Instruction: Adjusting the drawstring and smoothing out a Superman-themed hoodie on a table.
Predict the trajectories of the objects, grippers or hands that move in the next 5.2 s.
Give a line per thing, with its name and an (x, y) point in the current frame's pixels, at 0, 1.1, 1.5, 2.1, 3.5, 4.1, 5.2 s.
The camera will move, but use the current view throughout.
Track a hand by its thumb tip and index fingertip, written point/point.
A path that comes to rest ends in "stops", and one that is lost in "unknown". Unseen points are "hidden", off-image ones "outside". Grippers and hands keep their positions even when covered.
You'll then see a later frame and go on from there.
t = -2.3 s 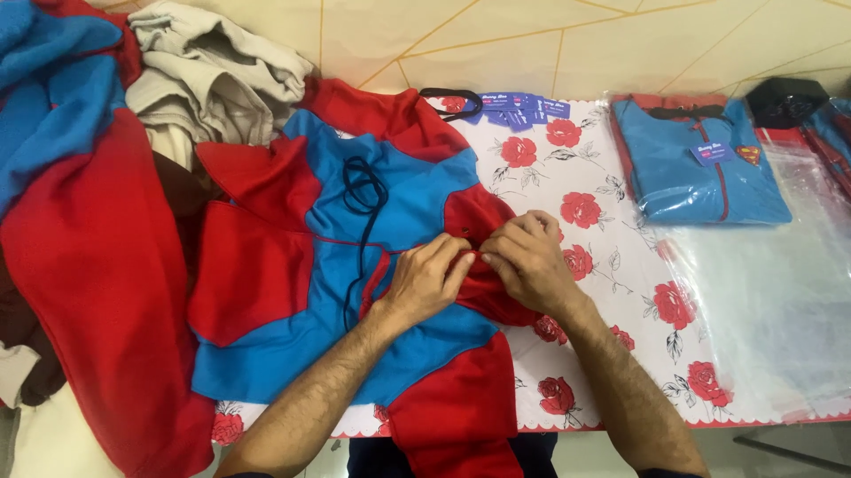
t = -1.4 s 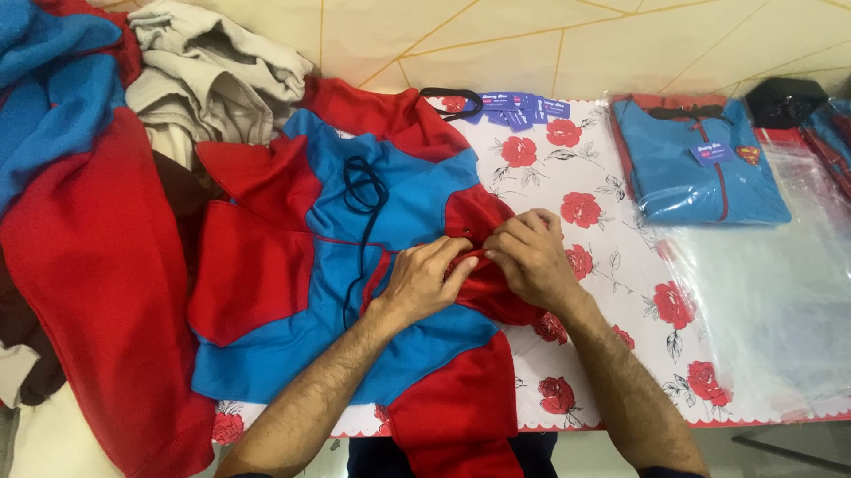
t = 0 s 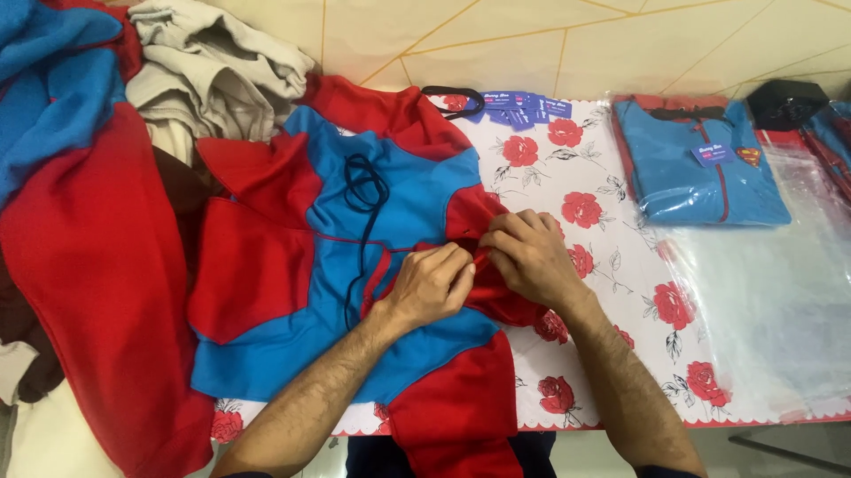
right hand: (489, 249)/(486, 245) (488, 256)/(487, 253) (477, 259)/(476, 258) (483, 250)/(483, 251) (483, 247)/(484, 249) (477, 256)/(476, 258) (506, 234)/(509, 240)

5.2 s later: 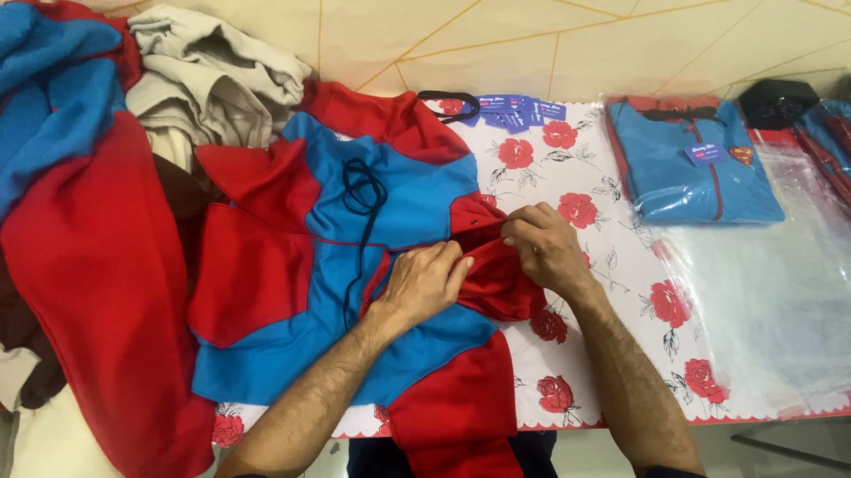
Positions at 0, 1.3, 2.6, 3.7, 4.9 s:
left hand: (469, 260)/(457, 264) (469, 258)/(452, 267) (469, 263)/(454, 273) (455, 257)/(452, 270) (468, 266)/(470, 219)
right hand: (503, 233)/(506, 239) (517, 228)/(519, 236) (525, 245)/(527, 246) (477, 262)/(482, 240) (516, 257)/(517, 257)

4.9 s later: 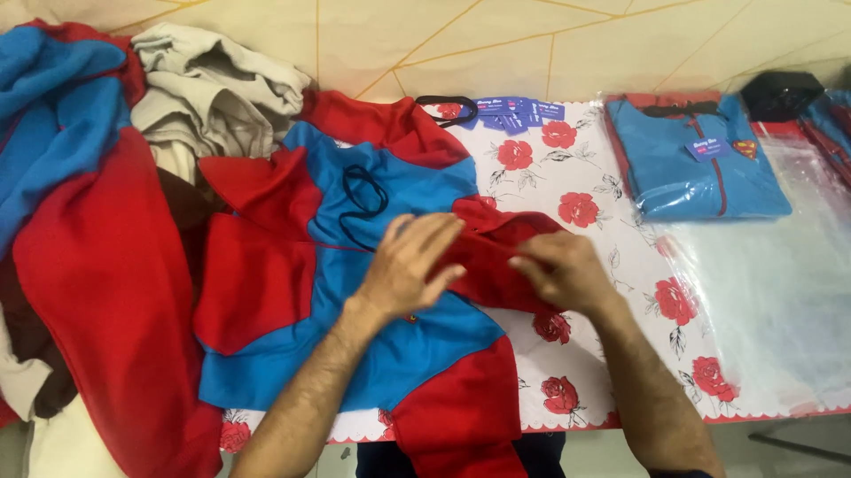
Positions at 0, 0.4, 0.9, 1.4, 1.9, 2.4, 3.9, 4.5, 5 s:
left hand: (465, 270)/(465, 222) (452, 267)/(431, 276) (477, 294)/(462, 284) (469, 292)/(467, 267) (450, 275)/(443, 274) (462, 289)/(454, 292) (465, 263)/(464, 265) stops
right hand: (513, 259)/(514, 259) (518, 269)/(524, 260) (475, 275)/(481, 273) (478, 279)/(485, 286) (488, 259)/(497, 259) (479, 260)/(479, 247) (481, 259)/(482, 257) (471, 265)/(469, 263) (474, 263)/(474, 260)

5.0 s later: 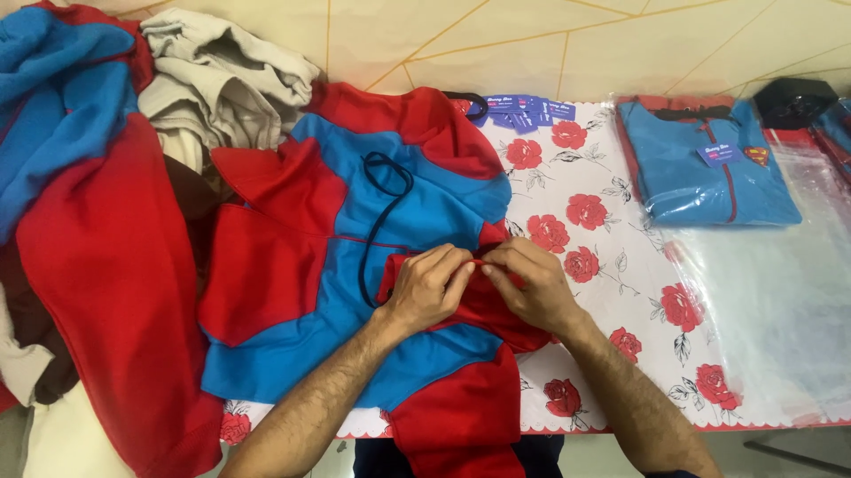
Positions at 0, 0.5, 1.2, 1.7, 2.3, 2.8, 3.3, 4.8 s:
right hand: (482, 265)/(482, 261) (481, 265)/(480, 263) (491, 256)/(490, 254) (496, 254)/(494, 252) (479, 263)/(479, 264) (486, 260)/(487, 259) stops

